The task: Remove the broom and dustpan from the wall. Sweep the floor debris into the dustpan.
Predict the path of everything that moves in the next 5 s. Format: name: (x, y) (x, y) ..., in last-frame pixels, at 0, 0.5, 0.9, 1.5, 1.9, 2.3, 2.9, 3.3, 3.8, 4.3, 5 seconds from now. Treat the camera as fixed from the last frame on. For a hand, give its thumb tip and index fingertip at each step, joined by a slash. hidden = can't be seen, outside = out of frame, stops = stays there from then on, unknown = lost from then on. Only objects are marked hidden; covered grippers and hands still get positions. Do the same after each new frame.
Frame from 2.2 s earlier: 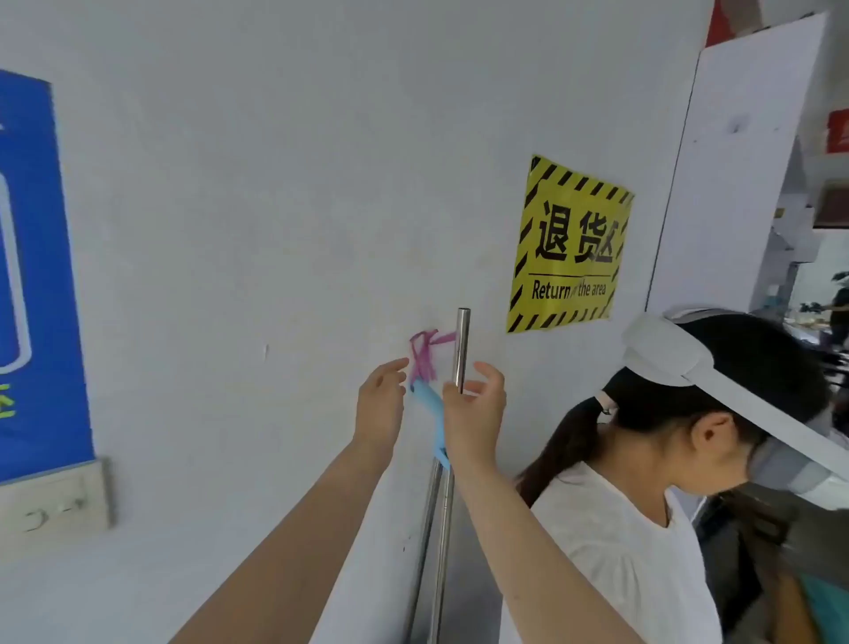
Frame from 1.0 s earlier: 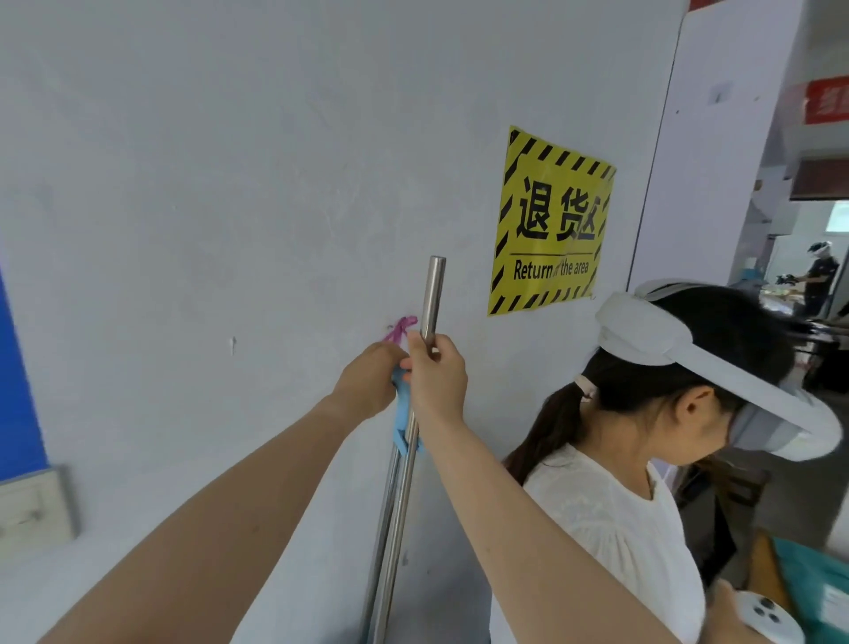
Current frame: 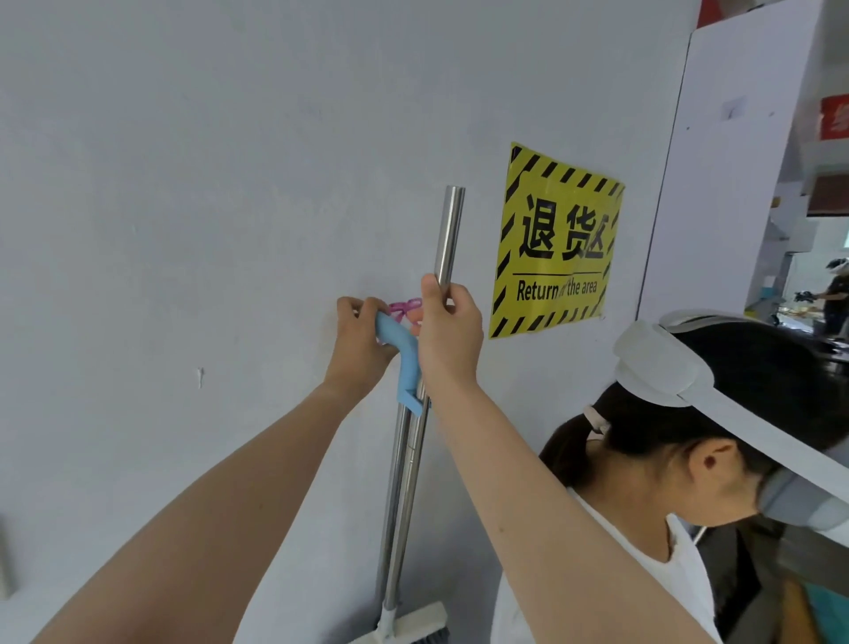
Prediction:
broom with steel handle: (414, 458) (357, 607) outside hidden hidden hidden hidden hidden hidden hidden hidden
blue long-handled dustpan: (394, 511) outside outside hidden hidden hidden hidden hidden hidden hidden hidden
left hand: (396, 347)/(389, 314) (362, 413)/(373, 398) outside/(260, 640) unknown
right hand: (432, 274)/(423, 294) (391, 360)/(379, 383) (304, 615)/(292, 632) unknown

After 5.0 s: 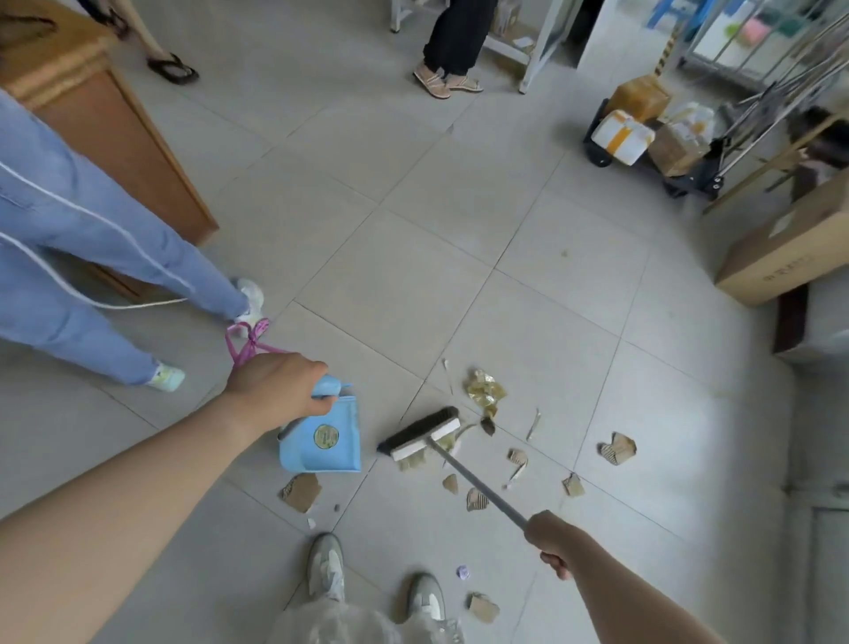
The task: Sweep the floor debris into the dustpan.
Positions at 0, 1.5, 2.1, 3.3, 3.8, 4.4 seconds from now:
broom with steel handle: (458, 466) (515, 411) (463, 561) (655, 473) (521, 520) (457, 605)
blue long-handled dustpan: (321, 434) (429, 397) (329, 527) (526, 405) (455, 458) (325, 521)
cardboard and tape scraps: (484, 449) (493, 452) (448, 558) (565, 493) (491, 534) (413, 634)
left hand: (328, 396)/(305, 389) (426, 375)/(404, 367) (375, 471)/(351, 457) (523, 366)/(501, 356) (459, 396)/(434, 381) (350, 470)/(328, 443)
right hand: (543, 532)/(541, 544) (535, 471)/(537, 473) outside (638, 520)/(633, 519) (493, 595)/(482, 600) outside

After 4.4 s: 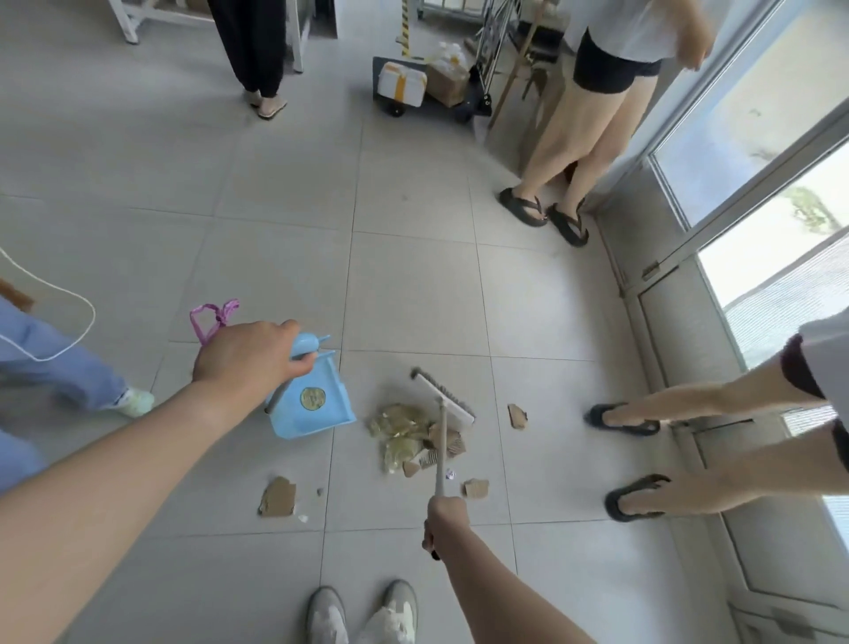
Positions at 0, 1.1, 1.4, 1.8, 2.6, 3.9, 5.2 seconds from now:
broom with steel handle: (442, 436) (518, 439) (467, 474) (429, 515) (406, 501) (259, 450) (351, 476)
blue long-handled dustpan: (310, 397) (381, 418) (339, 445) (258, 508) (242, 506) (114, 593) outside
cardboard and tape scraps: (415, 440) (452, 431) (414, 454) (353, 491) (347, 477) (326, 494) (345, 488)
left hand: (310, 349)/(281, 342) (367, 383)/(337, 378) (315, 413)/(284, 405) (232, 468)/(200, 461) (209, 480)/(174, 476) (85, 559)/(12, 571) outside
right hand: (438, 513)/(429, 517) (520, 485)/(518, 478) (460, 528)/(457, 528) (410, 586)/(407, 579) (384, 524)/(386, 525) (335, 483)/(340, 477) (432, 430)/(423, 426)

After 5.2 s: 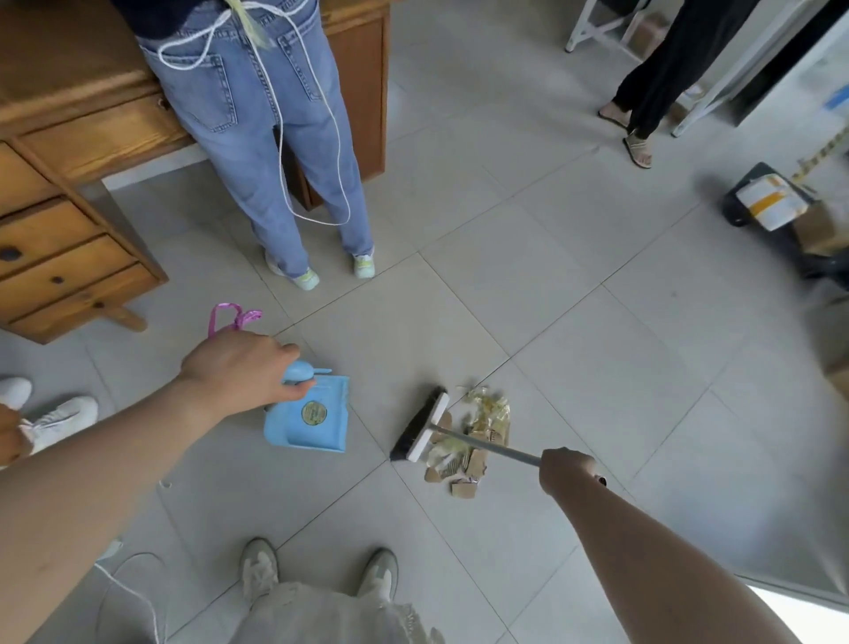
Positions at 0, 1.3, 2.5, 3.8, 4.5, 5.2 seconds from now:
broom with steel handle: (471, 441) (524, 406) (576, 461) (523, 502) (489, 465) (523, 472)
blue long-handled dustpan: (309, 412) (425, 390) (415, 435) (417, 454) (397, 484) (408, 492)
cardboard and tape scraps: (468, 442) (510, 422) (505, 474) (482, 477) (473, 479) (469, 483)
left hand: (307, 380)/(270, 366) (422, 368)/(394, 351) (412, 415)/(375, 402) (416, 433)/(384, 416) (397, 465)/(364, 445) (412, 458)/(381, 442)
right hand: (561, 478)/(553, 467) (555, 466)/(557, 461) (576, 537)/(573, 529) (516, 565)/(518, 562) (512, 540)/(500, 542) (562, 560)/(553, 558)

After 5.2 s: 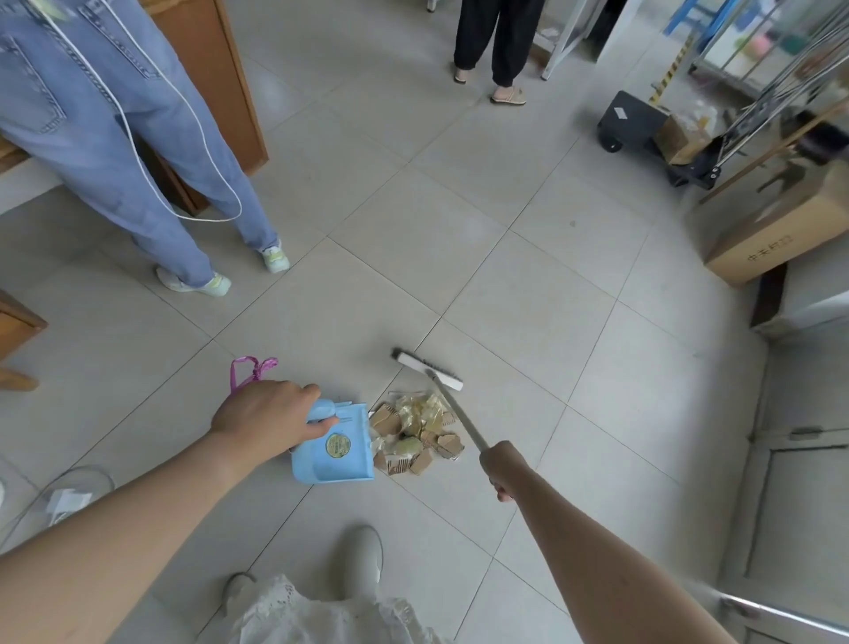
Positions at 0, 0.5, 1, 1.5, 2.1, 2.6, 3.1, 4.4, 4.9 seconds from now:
broom with steel handle: (451, 402) (468, 436) (385, 429) (327, 448) (320, 380) (314, 409) (373, 472) (255, 557) (262, 532)
blue long-handled dustpan: (333, 444) (306, 422) (286, 404) (265, 417) (210, 413) (169, 436) (210, 498) (158, 547) (147, 550)
cardboard and tape scraps: (414, 432) (414, 432) (362, 417) (301, 433) (277, 424) (282, 433) (321, 495) (225, 527) (207, 531)
left hand: (330, 412)/(295, 406) (313, 407)/(284, 394) (287, 382)/(262, 370) (274, 383)/(250, 373) (203, 381)/(172, 377) (143, 401)/(96, 404) (169, 477)/(117, 488) (138, 511)/(108, 502) (117, 520)/(83, 518)
right hand: (497, 466)/(492, 468) (463, 486)/(464, 473) (375, 483)/(367, 480) (342, 495)/(338, 496) (338, 426)/(328, 435) (348, 459)/(356, 454) (423, 532)/(427, 526) (290, 609)/(276, 607) (311, 575)/(302, 578)

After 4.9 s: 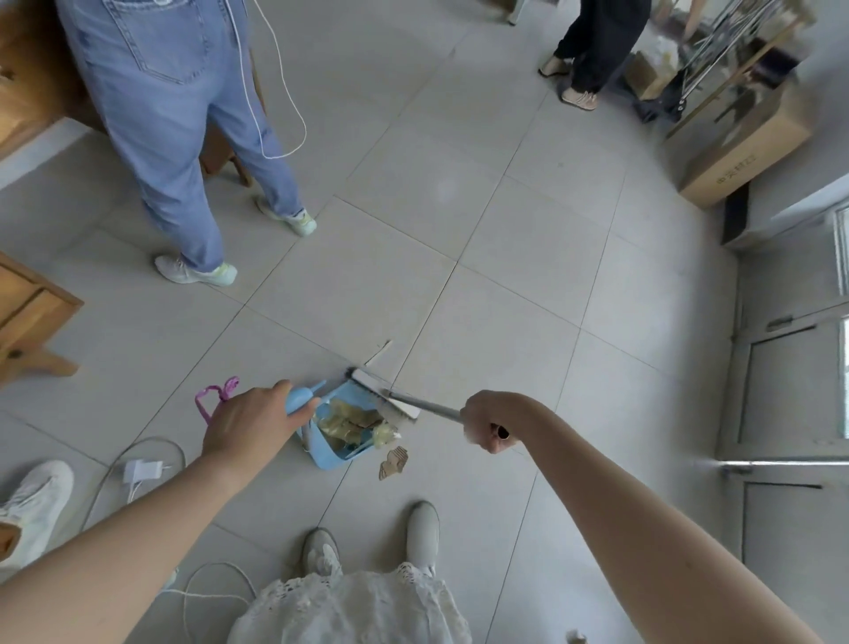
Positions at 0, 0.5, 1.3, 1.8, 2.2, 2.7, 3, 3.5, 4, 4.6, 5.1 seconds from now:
broom with steel handle: (424, 405) (415, 357) (445, 426) (435, 397) (448, 424) (460, 430) (485, 447) (539, 460) (551, 463) (565, 507) (533, 462)
blue long-handled dustpan: (342, 425) (321, 432) (337, 482) (364, 530) (368, 533) (364, 551) (417, 585) (537, 638) (557, 597) (559, 592) (559, 611)
cardboard and tape scraps: (356, 426) (365, 508) (365, 508) (365, 508) (365, 508) (365, 508) (365, 508) (474, 584) (510, 556) (537, 564) (560, 593)
left hand: (314, 402)/(281, 407) (280, 417)/(246, 436) (280, 500)/(252, 531) (306, 536)/(278, 574) (318, 532)/(290, 563) (325, 539)/(300, 586) (368, 588)/(352, 636) outside (525, 620)/outside (521, 613)/outside (531, 632)/outside
right hand: (474, 431)/(472, 430) (456, 395)/(452, 399) (509, 451)/(510, 459) (485, 428)/(480, 425) (508, 443)/(507, 452) (520, 446)/(515, 451) (521, 455)/(527, 461) (581, 443)/(591, 453) (575, 482)/(583, 488) (586, 456)/(595, 469) (562, 446)/(574, 451)

